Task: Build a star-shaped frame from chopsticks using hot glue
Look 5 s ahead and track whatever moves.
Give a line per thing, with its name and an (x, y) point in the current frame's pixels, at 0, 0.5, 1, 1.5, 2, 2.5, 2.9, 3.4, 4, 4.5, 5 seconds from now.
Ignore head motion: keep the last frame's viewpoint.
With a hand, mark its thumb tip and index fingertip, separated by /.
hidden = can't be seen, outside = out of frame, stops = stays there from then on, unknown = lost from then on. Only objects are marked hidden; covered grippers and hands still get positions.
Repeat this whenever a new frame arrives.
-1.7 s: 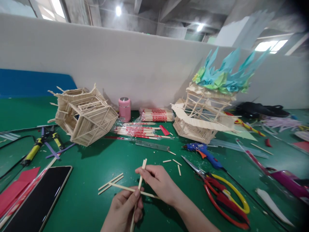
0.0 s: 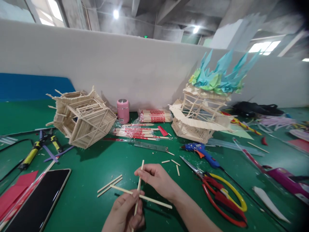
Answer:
short chopstick piece: (141, 175) (141, 175) (140, 175) (140, 175) (141, 175) (135, 172) (139, 174) stops
right hand: (137, 170)/(135, 179) (138, 174)/(134, 179) (137, 173)/(136, 183) (137, 174)/(136, 183) (138, 173)/(136, 182) (142, 164)/(137, 168) (138, 174)/(134, 176) (138, 175)/(135, 177) (136, 174)/(137, 180) stops

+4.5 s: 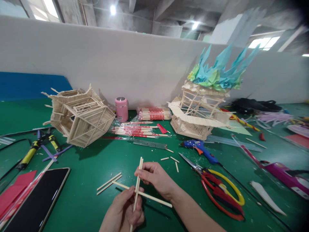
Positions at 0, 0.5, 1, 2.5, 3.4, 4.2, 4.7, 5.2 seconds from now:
wooden chopstick cross: (137, 192) (137, 192) (137, 192) (142, 197) (134, 181) (136, 188) (138, 193) (138, 191)
short chopstick piece: (140, 173) (140, 173) (140, 172) (146, 177) (140, 163) (147, 174) (152, 181) (151, 180)
scissors with red and yellow handles: (206, 175) (206, 175) (206, 175) (206, 175) (205, 176) (208, 168) (182, 166) (181, 166)
left hand: (136, 186)/(143, 191) (136, 186)/(144, 191) (137, 186)/(143, 192) (145, 191)/(149, 196) (137, 180)/(139, 181) unknown
right hand: (135, 172)/(135, 177) (136, 172)/(135, 177) (136, 171)/(136, 177) (150, 156)/(145, 162) (224, 190)/(219, 181) (186, 177)/(187, 169) (160, 175)/(169, 166) (162, 171)/(170, 163)

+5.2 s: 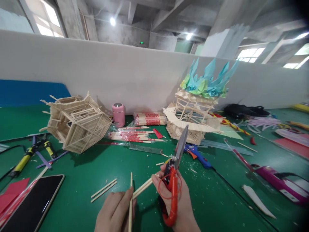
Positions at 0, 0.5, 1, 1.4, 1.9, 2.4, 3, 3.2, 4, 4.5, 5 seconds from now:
wooden chopstick cross: (131, 197) (129, 197) (127, 196) (119, 186) (119, 192) (129, 201) (129, 201) (128, 200) (127, 200) (127, 200) (122, 196)
short chopstick piece: (144, 185) (141, 183) (139, 182) (123, 167) (123, 169) (134, 176) (133, 179) (133, 178) (132, 178) (131, 178) (138, 168)
scissors with red and yellow handles: (172, 171) (168, 168) (166, 166) (167, 162) (169, 181) (171, 184) stops
left hand: (131, 204)/(135, 189) (131, 203)/(134, 190) (130, 201)/(131, 188) (122, 181)/(126, 185) (121, 184)/(127, 189) (133, 195)/(135, 202) (131, 193)/(134, 203) (131, 191)/(134, 202) (134, 191)/(133, 206) (133, 192)/(133, 207) (125, 187)/(129, 190)
right hand: (154, 176)/(162, 168) (155, 166)/(161, 167) (158, 161)/(158, 165) (153, 167)/(158, 161) (170, 184)/(168, 175) (131, 176)/(138, 187) (134, 174)/(140, 184) (134, 174)/(139, 185) (132, 174)/(136, 185) (131, 175)/(135, 184) (138, 166)/(141, 175)

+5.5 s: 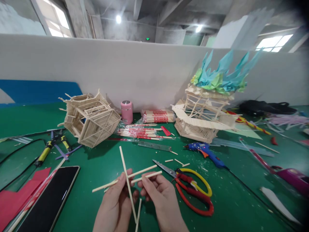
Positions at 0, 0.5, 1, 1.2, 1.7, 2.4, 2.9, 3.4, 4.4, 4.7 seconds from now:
left hand: (127, 174)/(133, 170) (128, 178)/(135, 172) (130, 178)/(135, 173) (129, 179)/(135, 174) (132, 176)/(134, 173) (132, 178)/(134, 174) (132, 178)/(134, 175) (131, 178)/(135, 175) (133, 178)/(135, 175) (134, 179)/(134, 176)

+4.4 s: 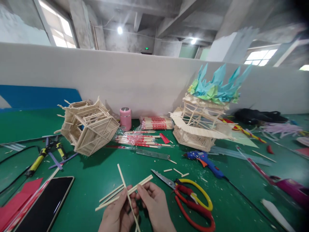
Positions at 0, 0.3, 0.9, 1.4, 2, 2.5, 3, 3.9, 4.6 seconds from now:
wooden chopstick cross: (127, 192) (127, 193) (129, 194) (130, 194) (141, 185) (140, 186) (149, 183) (140, 202) (136, 200)
short chopstick piece: (141, 185) (141, 186) (143, 186) (144, 186) (153, 178) (153, 180) (160, 175) (151, 185) (148, 185)
left hand: (130, 190)/(132, 187) (131, 192)/(132, 188) (129, 192)/(133, 188) (130, 192)/(134, 189) (118, 188)/(132, 187) (136, 194)/(136, 190) (122, 190)/(124, 185) (145, 197)/(143, 206) (141, 196)/(141, 204)
right hand: (137, 184)/(137, 193) (138, 185)/(137, 194) (139, 184)/(139, 191) (139, 183)/(139, 191) (149, 175)/(152, 187) (148, 176)/(152, 188) (156, 173)/(160, 182) (146, 186)/(149, 193) (143, 187)/(144, 193)

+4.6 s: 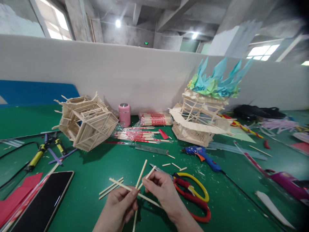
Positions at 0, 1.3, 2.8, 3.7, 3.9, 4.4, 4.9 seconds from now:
wooden chopstick cross: (135, 192) (129, 190) (118, 183) (128, 191) (127, 190) (122, 186) (127, 191)
short chopstick piece: (146, 178) (144, 181) (131, 170) (142, 180) (141, 180) (135, 174) (151, 178)
left hand: (140, 188)/(139, 196) (133, 185)/(133, 192) (123, 178)/(123, 186) (133, 185)/(132, 194) (132, 184)/(130, 194) (127, 181)/(128, 189) (131, 184)/(133, 193)
right hand: (142, 180)/(143, 185) (139, 182)/(138, 185) (152, 170)/(148, 168) (167, 171)/(148, 158) (170, 167)/(152, 156) (145, 174)/(142, 166) (149, 174)/(141, 174)

